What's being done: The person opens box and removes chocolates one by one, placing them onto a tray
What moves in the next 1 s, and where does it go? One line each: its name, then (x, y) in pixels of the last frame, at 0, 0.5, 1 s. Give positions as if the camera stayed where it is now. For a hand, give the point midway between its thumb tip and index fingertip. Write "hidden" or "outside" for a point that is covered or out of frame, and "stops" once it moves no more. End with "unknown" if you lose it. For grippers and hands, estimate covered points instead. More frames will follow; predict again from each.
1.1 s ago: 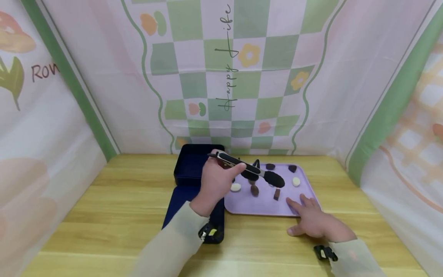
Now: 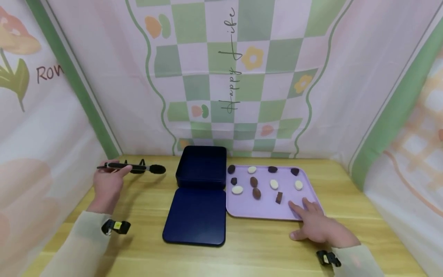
black kitchen tongs: (133, 167) (137, 176) (137, 187)
left hand: (135, 161) (137, 172) (135, 196)

